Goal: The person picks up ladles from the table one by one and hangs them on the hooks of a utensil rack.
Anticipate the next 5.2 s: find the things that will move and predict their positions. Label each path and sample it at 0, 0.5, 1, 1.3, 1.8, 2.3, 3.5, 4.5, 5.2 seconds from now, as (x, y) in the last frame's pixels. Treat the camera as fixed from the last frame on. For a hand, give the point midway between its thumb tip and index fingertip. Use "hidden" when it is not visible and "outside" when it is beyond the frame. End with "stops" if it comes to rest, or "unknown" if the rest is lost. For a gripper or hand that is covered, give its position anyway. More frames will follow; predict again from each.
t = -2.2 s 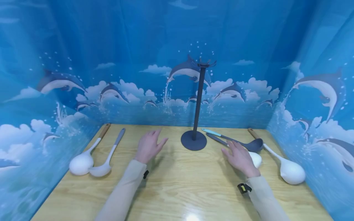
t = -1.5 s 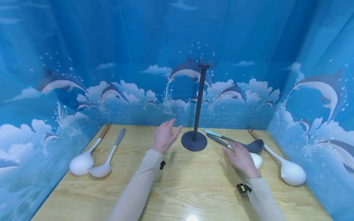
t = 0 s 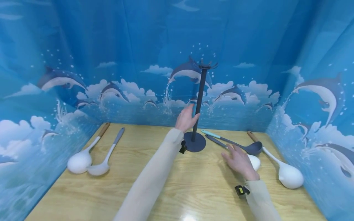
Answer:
black utensil rack: (199, 109) (199, 109) (198, 109) (196, 110) (193, 113) (190, 117) (188, 125) stops
white ladle with dark gray handle: (230, 149) (230, 149) (230, 149) (230, 149) (230, 149) (230, 149) (230, 149) (231, 150) (227, 135)
left hand: (197, 108) (198, 107) (199, 112) (198, 113) (194, 116) (192, 122) (189, 132) (185, 104) (188, 75)
right hand: (225, 148) (224, 148) (225, 149) (225, 149) (225, 149) (225, 150) (225, 151) (235, 153) (232, 138)

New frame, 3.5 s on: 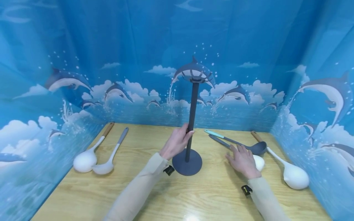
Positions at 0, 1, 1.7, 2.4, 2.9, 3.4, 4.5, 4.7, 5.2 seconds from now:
white ladle with dark gray handle: (232, 149) (235, 150) (231, 135) (233, 125) (225, 115) (219, 109) (217, 107) (215, 107) (213, 106)
left hand: (192, 132) (188, 104) (191, 76) (204, 81) (206, 78) (204, 77) stops
right hand: (229, 151) (238, 153) (236, 138) (234, 127) (225, 117) (219, 110) (216, 108) (215, 108) (213, 106)

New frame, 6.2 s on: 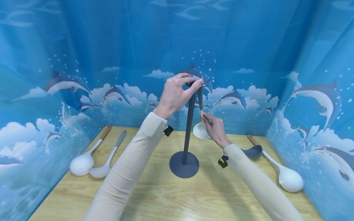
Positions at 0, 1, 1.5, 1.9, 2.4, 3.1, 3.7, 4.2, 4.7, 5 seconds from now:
white ladle with dark gray handle: (201, 114) (196, 117) stops
black ladle with mint handle: (243, 151) (243, 151) (243, 151) (243, 151) (243, 151) (243, 151) (243, 151) (231, 146) stops
left hand: (201, 81) (199, 81) (199, 81) (199, 81) (193, 79) stops
right hand: (201, 115) (193, 119) (192, 121) (193, 122) (195, 123) (212, 130) (227, 139) (234, 146) stops

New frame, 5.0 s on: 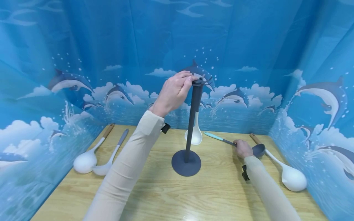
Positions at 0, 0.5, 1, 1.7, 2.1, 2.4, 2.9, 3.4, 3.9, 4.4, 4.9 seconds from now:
black ladle with mint handle: (234, 144) (232, 147) (232, 144) (231, 138) (231, 135) (227, 133) (225, 127) (224, 123) (222, 118) (219, 116) (219, 114)
right hand: (235, 145) (234, 148) (233, 146) (232, 139) (230, 135) (226, 133) (224, 127) (223, 123) (220, 121) (216, 118) (215, 116)

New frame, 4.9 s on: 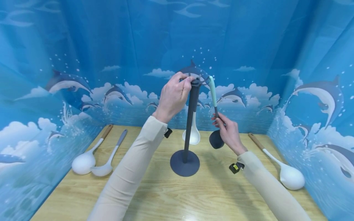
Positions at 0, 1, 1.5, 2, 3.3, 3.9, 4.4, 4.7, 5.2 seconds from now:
black ladle with mint handle: (217, 114) (217, 111) (217, 112) (215, 112) (209, 114) (206, 116) (203, 115) stops
right hand: (213, 116) (214, 112) (213, 112) (212, 112) (206, 117) (203, 118) stops

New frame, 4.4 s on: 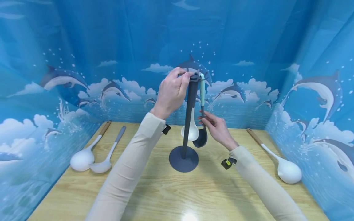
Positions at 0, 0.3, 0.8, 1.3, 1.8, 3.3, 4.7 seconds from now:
right hand: (200, 114) (199, 115) (200, 115) (206, 116) (218, 126) (262, 147) (271, 153)

